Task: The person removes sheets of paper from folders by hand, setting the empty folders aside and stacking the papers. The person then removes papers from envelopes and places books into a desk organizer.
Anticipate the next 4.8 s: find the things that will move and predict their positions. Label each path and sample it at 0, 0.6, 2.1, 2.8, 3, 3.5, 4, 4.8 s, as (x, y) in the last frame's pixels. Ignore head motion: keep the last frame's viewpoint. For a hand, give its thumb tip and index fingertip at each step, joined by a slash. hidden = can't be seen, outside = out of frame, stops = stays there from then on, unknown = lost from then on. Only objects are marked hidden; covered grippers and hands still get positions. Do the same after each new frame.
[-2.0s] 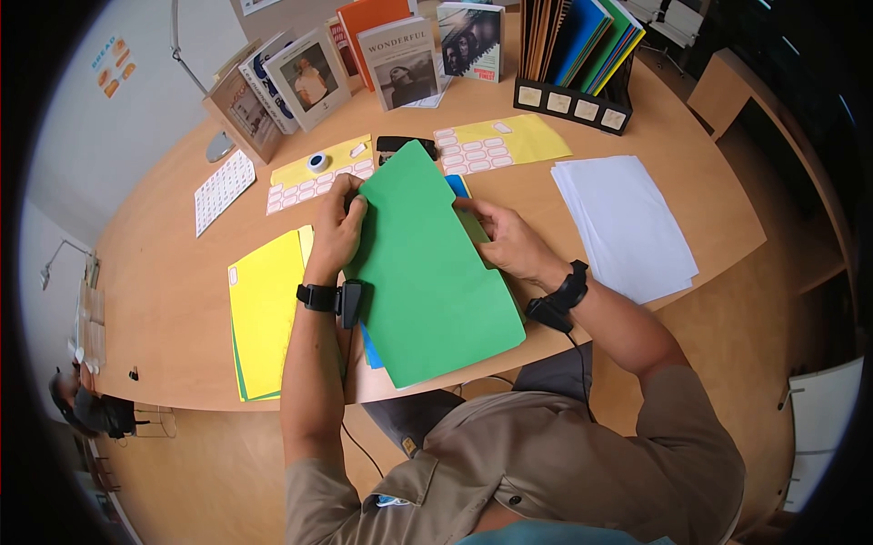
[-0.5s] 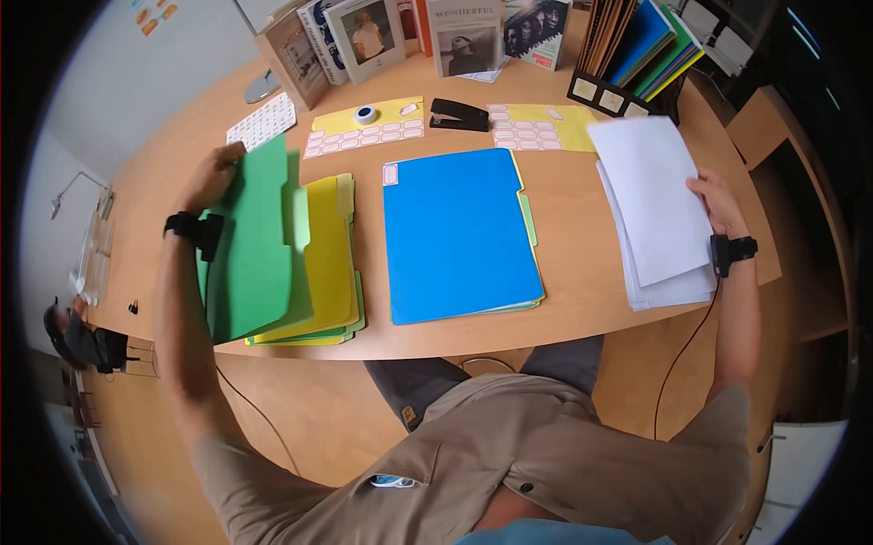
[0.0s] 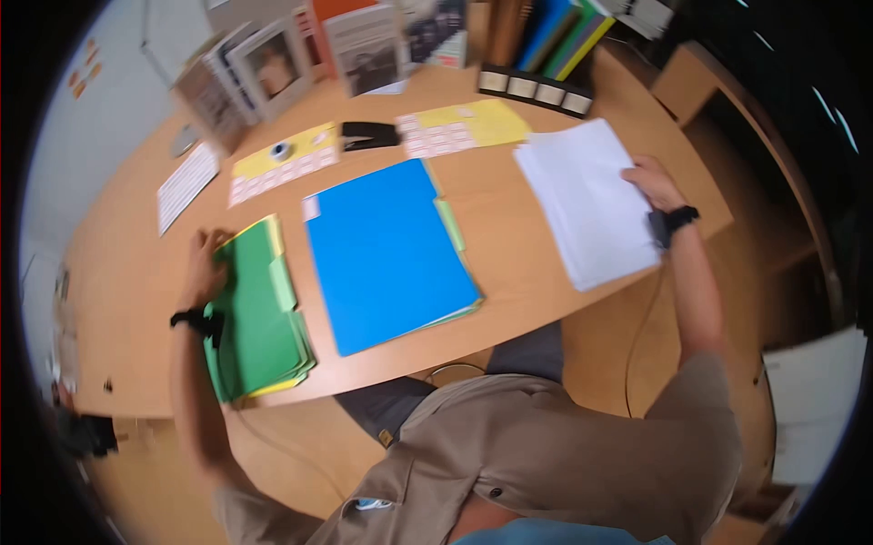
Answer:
left hand: (217, 265)/(227, 236) (236, 239)/(235, 202) (362, 236)/(348, 181) (363, 238)/(347, 187) (364, 239)/(345, 187) (364, 241)/(344, 187) (363, 233)/(346, 180) (364, 223)/(358, 175)
right hand: (627, 177)/(619, 172) (621, 191)/(623, 173) (609, 233)/(611, 178) (524, 168)/(533, 133) (523, 166)/(531, 132) (506, 141)/(514, 117) (587, 245)/(577, 186) (611, 253)/(599, 207)

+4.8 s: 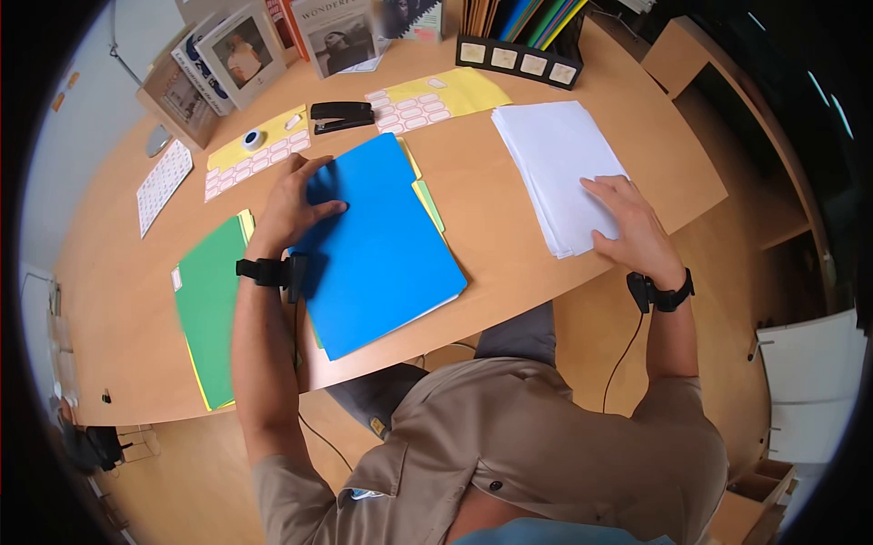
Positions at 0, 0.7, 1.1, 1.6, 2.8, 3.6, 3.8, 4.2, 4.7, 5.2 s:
blue folder: (377, 245) (374, 248) (372, 250) (279, 273) (347, 227) (303, 217) (285, 244) (309, 202) (257, 234) (350, 233)
white paper sheets: hidden hidden hidden (364, 252) (423, 237) (385, 197) (385, 197) (398, 206) (387, 192) (422, 183)
left hand: (338, 208)/(329, 159) (340, 212)/(329, 161) (310, 180)/(308, 164) (255, 156)/(269, 158) (272, 160)/(280, 151) (233, 155)/(239, 142) (201, 153)/(209, 158) (252, 138)/(265, 135) (186, 145)/(197, 145) (276, 158)/(268, 164)
right hand: (601, 231)/(588, 183) (393, 176)/(396, 156) (395, 145)/(394, 150) (387, 194)/(404, 153) (417, 152)/(418, 138) (418, 168)/(417, 151) (415, 168)/(418, 152) (405, 165)/(400, 159) (408, 159)/(401, 160) (422, 161)/(422, 155)

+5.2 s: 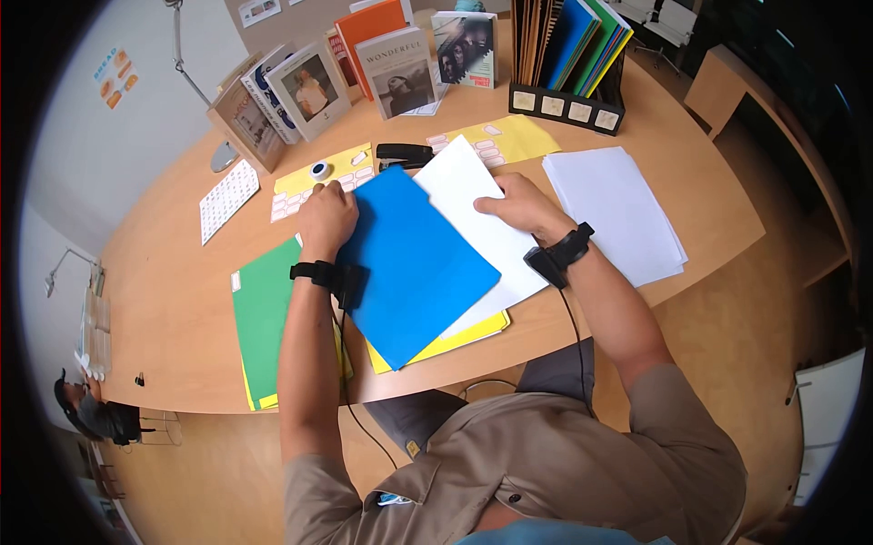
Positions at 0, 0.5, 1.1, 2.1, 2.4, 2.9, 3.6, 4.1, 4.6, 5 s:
blue folder: (409, 266) (358, 260) (283, 315) (269, 322) stops
white paper sheets: (477, 225) (485, 182) (619, 214) (610, 217) stops
yellow folder: (457, 335) (457, 335) (457, 335) (457, 335) (422, 281) (425, 279) (438, 285) (453, 276) (442, 284) (444, 286)
white paper sheets: hidden hidden hidden hidden hidden hidden (455, 194) (468, 182) (465, 198) (472, 174)
left hand: (344, 191)/(336, 195) (290, 186)/(290, 189) (256, 261)/(259, 247) (369, 241)/(363, 200) (401, 255)/(385, 197) (400, 255)/(378, 200) (385, 211)/(384, 204) (393, 214)/(393, 204) (380, 221)/(384, 196) (377, 222)/(388, 196)
right hand: (478, 204)/(478, 198) (523, 152)/(517, 150) (656, 192)/(649, 192) (626, 175)/(641, 165) (558, 211)/(572, 185) (552, 196)/(562, 173) (462, 207)/(463, 203) (472, 196)/(476, 206) (489, 181)/(488, 186) (500, 171)/(492, 170)

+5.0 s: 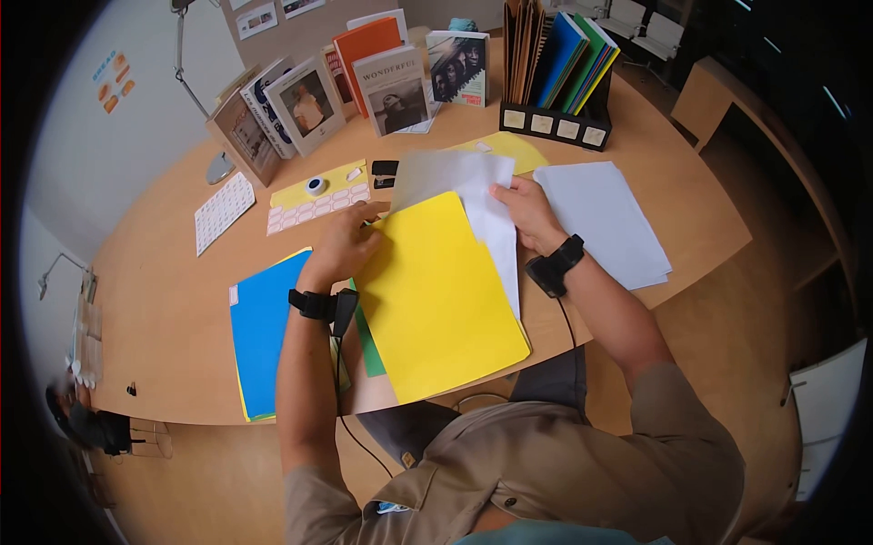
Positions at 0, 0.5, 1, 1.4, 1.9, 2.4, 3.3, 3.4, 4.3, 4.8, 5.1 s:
yellow folder: (439, 297) (436, 303) (459, 292) (299, 277) (275, 331) (281, 330) (289, 320) stops
white paper sheets: (464, 191) (445, 188) (451, 164) (598, 152) (590, 222) (584, 228) (596, 225) stops
green folder: (371, 349) (371, 349) (371, 349) (371, 349) (371, 349) (371, 349) (371, 349) (371, 349) (422, 284) (433, 280) (433, 279)
left hand: (373, 236)/(384, 211) (379, 233)/(373, 223) (386, 240)/(380, 239) (211, 213)/(219, 198) (222, 288)/(224, 291) (229, 282)/(235, 271) (310, 283)/(289, 236) (309, 264)/(286, 218) (410, 263)/(387, 214) (405, 258)/(386, 210) (404, 256)/(387, 213)
right hand: (492, 187)/(483, 186) (466, 218)/(465, 206) (490, 171)/(488, 168) (631, 131)/(621, 120) (620, 192)/(611, 181) (622, 198)/(612, 186) (617, 204)/(627, 184) (616, 203)/(625, 183) (459, 241)/(458, 233) stops

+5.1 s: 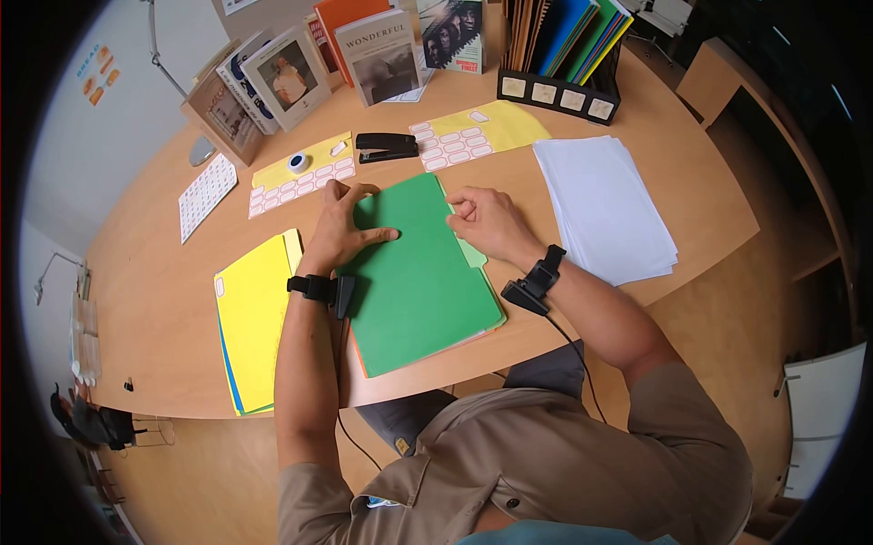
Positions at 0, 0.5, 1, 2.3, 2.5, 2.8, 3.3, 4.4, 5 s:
green folder: (419, 275) (412, 263) (427, 265) (360, 266) (337, 256) (249, 299) (269, 317) (244, 324) (244, 324)
white paper sheets: hidden hidden hidden (454, 223) (470, 189) (592, 160) (618, 185) (603, 214) (603, 214)
left hand: (391, 238)/(373, 191) (345, 198)/(351, 191) (366, 200)/(367, 192) (302, 187)/(299, 188) (256, 169)/(261, 156) (186, 214)/(194, 211) (235, 249)/(238, 248) (364, 226)/(354, 191) (388, 239)/(367, 197)
right hand: (452, 220)/(452, 206) (459, 202)/(456, 205) (448, 224)/(459, 216) (480, 172)/(483, 176) (511, 150)/(498, 149) (634, 124)/(623, 118) (634, 152)/(626, 151) (550, 197)/(559, 144) (455, 218)/(461, 194)

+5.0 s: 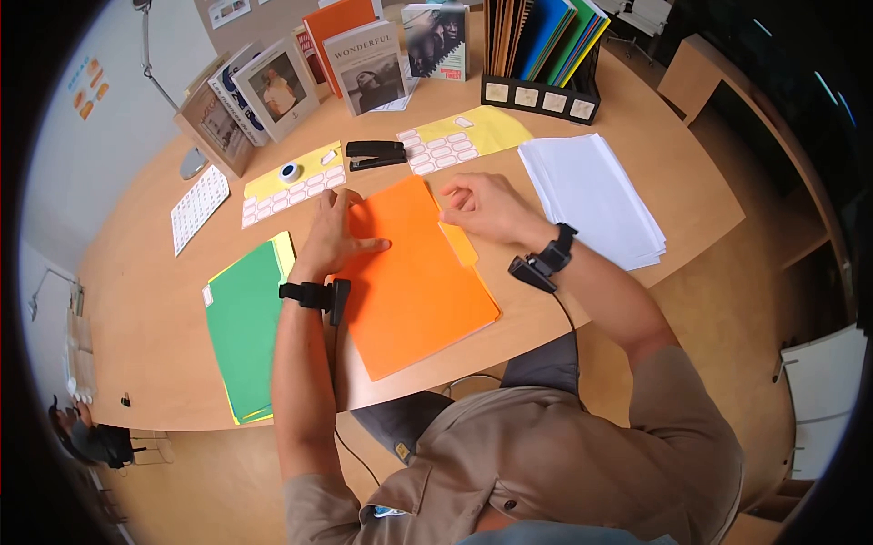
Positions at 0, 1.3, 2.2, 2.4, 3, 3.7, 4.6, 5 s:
orange folder: (413, 277) (420, 257) (341, 234) (263, 282) (271, 322) (260, 331) stops
white paper sheets: hidden hidden (525, 154) (595, 155) (599, 201) stops
bunch of green, blue and yellow folders: (578, 42) (578, 42) (578, 42) (578, 42) (578, 42) (578, 42) (603, 2) outside
left hand: (380, 243)/(358, 202) (348, 201)/(352, 190) (233, 159)/(243, 149) (184, 208)/(195, 201) (226, 278)/(236, 257) (516, 246)/(498, 182) (586, 286)/(579, 204) (584, 125)/(514, 53)
right hand: (445, 219)/(450, 196) (439, 222)/(441, 201) (592, 101)/(576, 103) (627, 114)/(612, 112) (621, 164)/(614, 165) (589, 72)/(598, 85) (579, 21)/(582, 34) (646, 5)/(642, 32)

